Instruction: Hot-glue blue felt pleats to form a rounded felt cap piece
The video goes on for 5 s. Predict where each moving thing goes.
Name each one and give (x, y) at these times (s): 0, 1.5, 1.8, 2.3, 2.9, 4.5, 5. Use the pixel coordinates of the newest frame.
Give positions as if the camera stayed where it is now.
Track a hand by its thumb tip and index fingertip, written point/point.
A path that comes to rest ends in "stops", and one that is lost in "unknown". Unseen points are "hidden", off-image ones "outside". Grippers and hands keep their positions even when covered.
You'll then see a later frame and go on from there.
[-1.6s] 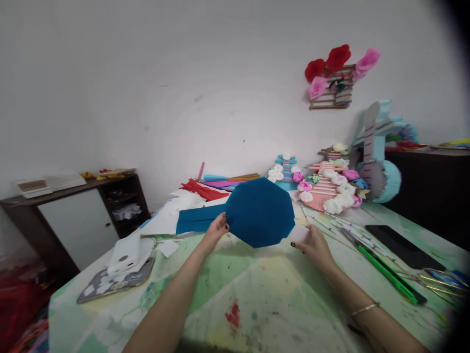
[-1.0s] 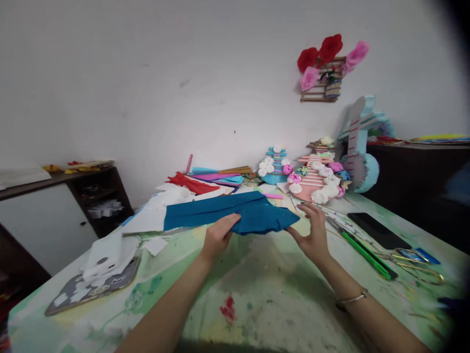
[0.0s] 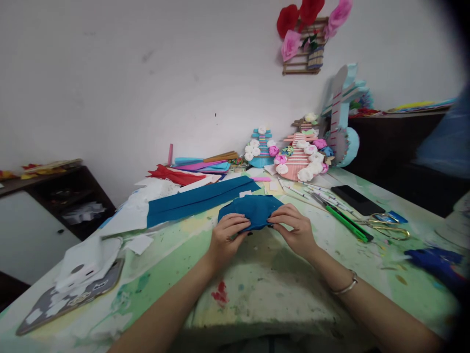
blue felt polygon piece: (253, 211) (300, 350) (284, 306) (287, 316) (282, 319) (287, 337) (287, 342)
left hand: (248, 230)/(254, 226) (273, 258)/(270, 256) (264, 257)/(267, 243) (267, 264)/(269, 230) (268, 269)/(268, 254) (251, 295)/(257, 290) (253, 275)/(244, 263)
right hand: (274, 221)/(268, 223) (341, 225)/(334, 235) (302, 241)/(302, 249) (308, 242)/(300, 232) (288, 265)/(298, 259) unknown

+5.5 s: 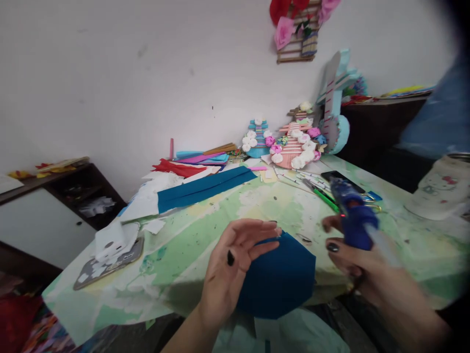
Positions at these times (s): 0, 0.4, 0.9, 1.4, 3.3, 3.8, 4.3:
blue felt polygon piece: (273, 275) (273, 275) (273, 275) (273, 275) (273, 275) (259, 262) (254, 263)
blue hot glue gun: (354, 214) (321, 213) (363, 206) (339, 221) hidden (318, 238) (295, 238)
left hand: (235, 247)/(263, 225) (250, 254)/(282, 240) (225, 262)/(240, 251) (310, 300)/(301, 263) (191, 264)/(193, 239) (244, 245)/(251, 241) (239, 244)/(244, 250)
right hand: (317, 240)/(322, 225) (292, 242)/(309, 227) (323, 228)/(345, 218) (304, 263)/(324, 238) unknown

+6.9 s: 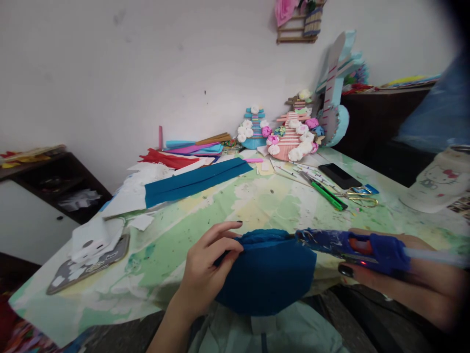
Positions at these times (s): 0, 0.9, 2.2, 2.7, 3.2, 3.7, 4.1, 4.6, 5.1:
left hand: (234, 244)/(243, 255) (239, 243)/(248, 247) (242, 242)/(246, 255) (241, 244)/(245, 258) (245, 250)/(248, 263) (245, 252)/(249, 265) (245, 251)/(254, 258) (271, 250)/(278, 241) (267, 242)/(272, 246)

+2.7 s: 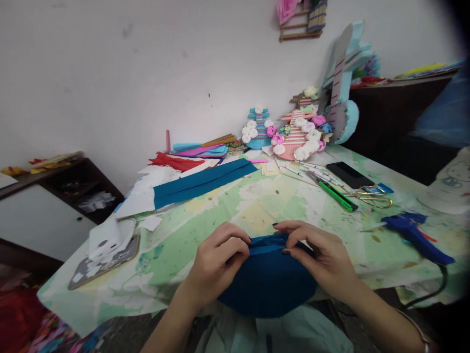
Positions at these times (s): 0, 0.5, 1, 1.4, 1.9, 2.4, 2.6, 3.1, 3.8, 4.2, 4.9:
left hand: (243, 246)/(247, 260) (247, 252)/(251, 266) (247, 254)/(252, 268) (248, 253)/(256, 261) (274, 253)/(281, 244) (269, 245)/(275, 248) (263, 246)/(269, 239) (248, 250)/(248, 249) (242, 244)/(243, 237) (245, 254)/(245, 241) (254, 264)/(253, 244)
right hand: (288, 245)/(289, 252) (288, 248)/(290, 255) (293, 249)/(288, 258) (292, 245)/(292, 239) (290, 245)/(287, 245) (285, 242)/(285, 239) (282, 242)/(284, 236) (282, 241)/(286, 238) (282, 241)/(283, 236) (283, 241)/(285, 241) (289, 242)/(290, 240)

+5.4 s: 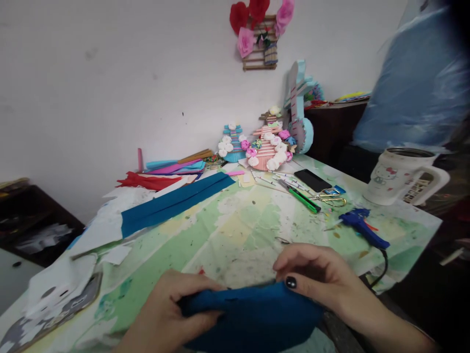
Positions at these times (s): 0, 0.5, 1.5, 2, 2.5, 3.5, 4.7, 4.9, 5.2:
blue felt polygon piece: (253, 317) (238, 266) (225, 221) (223, 221) (224, 220) (226, 222) (223, 223) stops
blue hot glue gun: (360, 224) (360, 223) (319, 232) (277, 229) (283, 225) (274, 238) (268, 239) (272, 234) (276, 230)
right hand: (286, 279)/(279, 270) (362, 214)/(361, 210) (302, 242)/(306, 247) (267, 235)/(271, 247) (274, 230)/(273, 236) (265, 245)/(266, 250) (258, 244)/(257, 238) (263, 241)/(263, 239) (268, 237)/(270, 241)

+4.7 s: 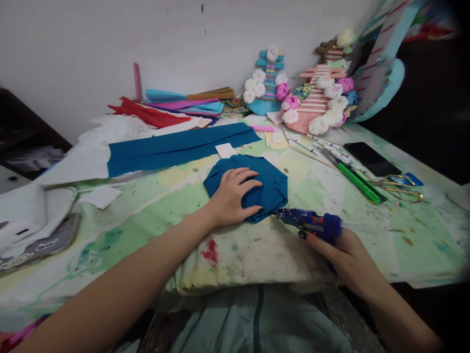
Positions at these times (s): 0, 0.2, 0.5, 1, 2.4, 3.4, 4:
blue hot glue gun: (312, 225) (319, 220) (324, 215) (321, 216) (321, 219) (298, 240) (299, 239)
right hand: (303, 231)/(295, 220) (310, 228)/(302, 222) (316, 224)/(310, 226) (314, 223)/(310, 227) (313, 227)/(310, 231) (294, 248)/(293, 256) (294, 248)/(292, 256)

